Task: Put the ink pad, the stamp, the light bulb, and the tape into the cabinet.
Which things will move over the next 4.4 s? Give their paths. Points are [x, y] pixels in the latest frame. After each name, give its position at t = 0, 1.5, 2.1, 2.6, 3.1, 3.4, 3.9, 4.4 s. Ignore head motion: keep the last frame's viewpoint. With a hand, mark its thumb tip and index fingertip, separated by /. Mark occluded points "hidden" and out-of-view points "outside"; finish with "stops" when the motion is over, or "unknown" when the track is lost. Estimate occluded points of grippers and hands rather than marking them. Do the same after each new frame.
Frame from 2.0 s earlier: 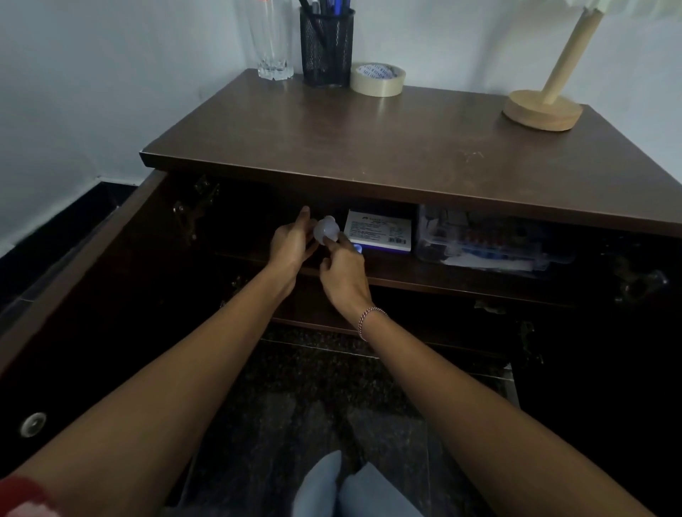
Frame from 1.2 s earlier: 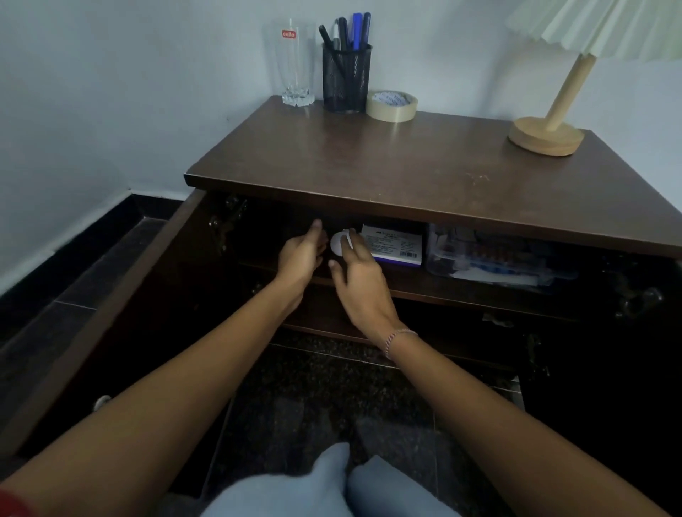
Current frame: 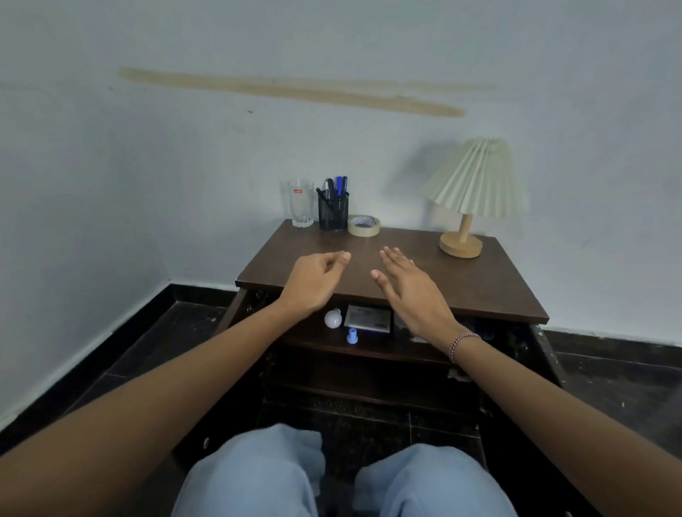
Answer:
roll of beige tape: [363, 225] [365, 237] [365, 240] [363, 260] [322, 294] [309, 310] [299, 317] [296, 317]
left hand: [347, 251]/[344, 249] [361, 233]/[352, 231] [349, 244]/[346, 243] [345, 258]/[338, 257] [306, 299]/[301, 295] [294, 321]/[290, 318] [283, 327]/[281, 325] [283, 330]/[274, 326]
right hand: [372, 272]/[382, 248] [372, 234]/[380, 235] [376, 240]/[381, 241] [380, 262]/[384, 264] [340, 293]/[347, 293] [326, 309]/[328, 309] [317, 314]/[320, 313] [315, 321]/[318, 313]

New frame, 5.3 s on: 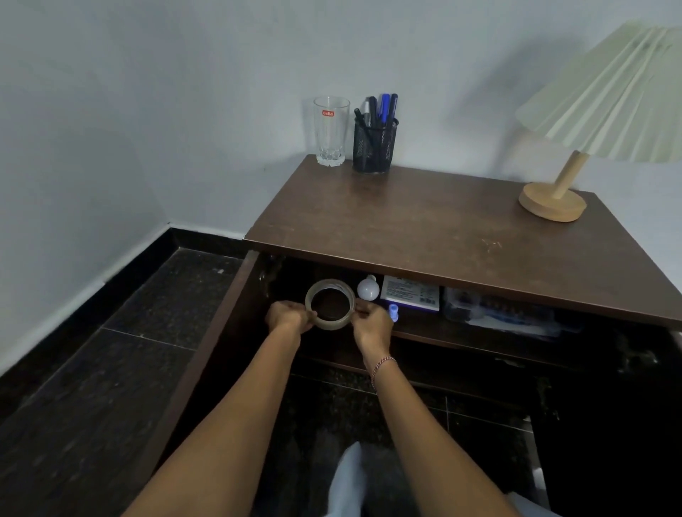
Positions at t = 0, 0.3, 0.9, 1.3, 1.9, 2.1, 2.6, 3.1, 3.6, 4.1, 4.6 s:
roll of beige tape: [330, 304] [331, 302] [331, 298] [330, 294] [329, 279] [328, 276] [327, 274] [327, 280] stops
left hand: [316, 316]/[307, 310] [318, 310]/[313, 311] [316, 322]/[314, 290] [321, 317]/[313, 287] [323, 299]/[312, 274] [326, 294]/[313, 271] [330, 293]/[312, 270] [328, 305]/[308, 273] [327, 305]/[296, 255] [308, 319]/[268, 251] [254, 350]/[215, 280]
right hand: [354, 313]/[351, 303] [356, 311]/[351, 303] [337, 328]/[341, 295] [333, 323]/[340, 291] [327, 310]/[333, 279] [320, 313]/[333, 276] [316, 315]/[331, 274] [315, 330]/[327, 284] [333, 341]/[370, 265] [445, 331]/[504, 233] [589, 419]/[655, 339]

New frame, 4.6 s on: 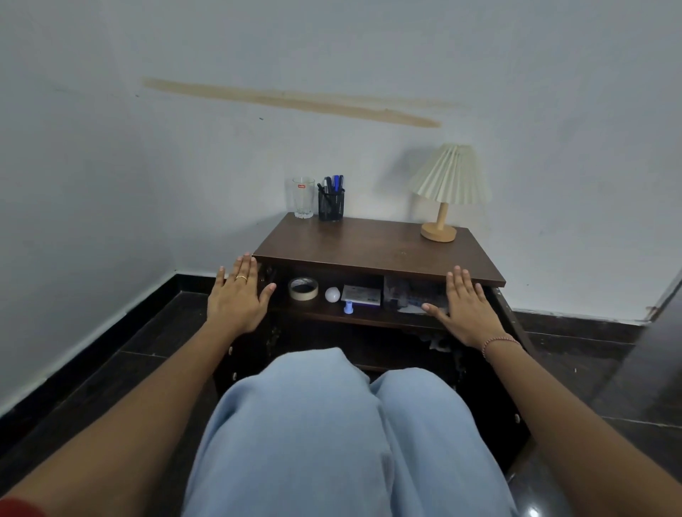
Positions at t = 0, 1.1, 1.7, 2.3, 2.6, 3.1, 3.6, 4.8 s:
brown wooden cabinet door: [237, 357] [237, 357] [272, 345] [275, 341] [278, 343] [285, 333] [302, 324] [317, 310]
brown wooden cabinet door: [501, 389] [501, 389] [498, 389] [492, 383] [488, 382] [471, 365] [450, 355] [441, 344]
left hand: [271, 281]/[250, 254] [263, 305]/[246, 282] [272, 307]/[255, 285] [277, 305]/[259, 284] [278, 308]/[262, 283] [285, 312]/[265, 284] [318, 308]/[296, 322] [346, 320]/[348, 321]
right hand: [425, 304]/[452, 271] [473, 331]/[502, 306] [467, 330]/[497, 307] [465, 324]/[496, 305] [480, 323]/[493, 305] [468, 327]/[486, 311] [427, 322]/[451, 343] [390, 317]/[382, 324]

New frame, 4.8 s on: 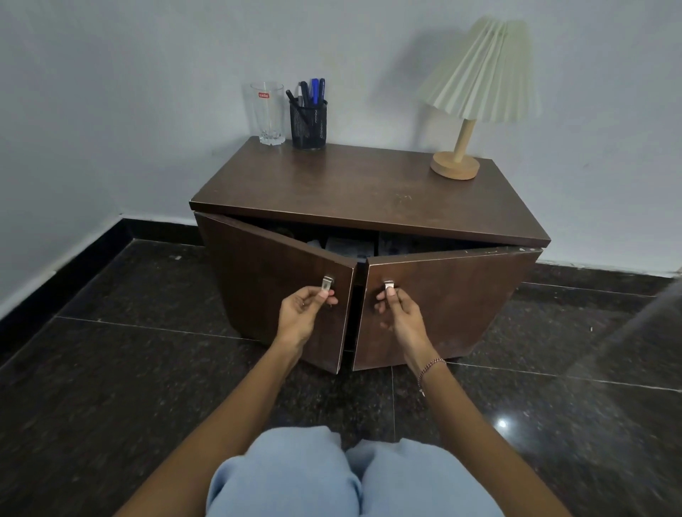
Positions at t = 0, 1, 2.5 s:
brown wooden cabinet door: [277, 293] [284, 281] [282, 275]
brown wooden cabinet door: [445, 307] [441, 295] [438, 293]
left hand: [327, 293]/[330, 293] [337, 275]/[342, 277] [342, 265]/[336, 257]
right hand: [388, 288]/[376, 299] [381, 274]/[370, 281] [381, 266]/[386, 267]

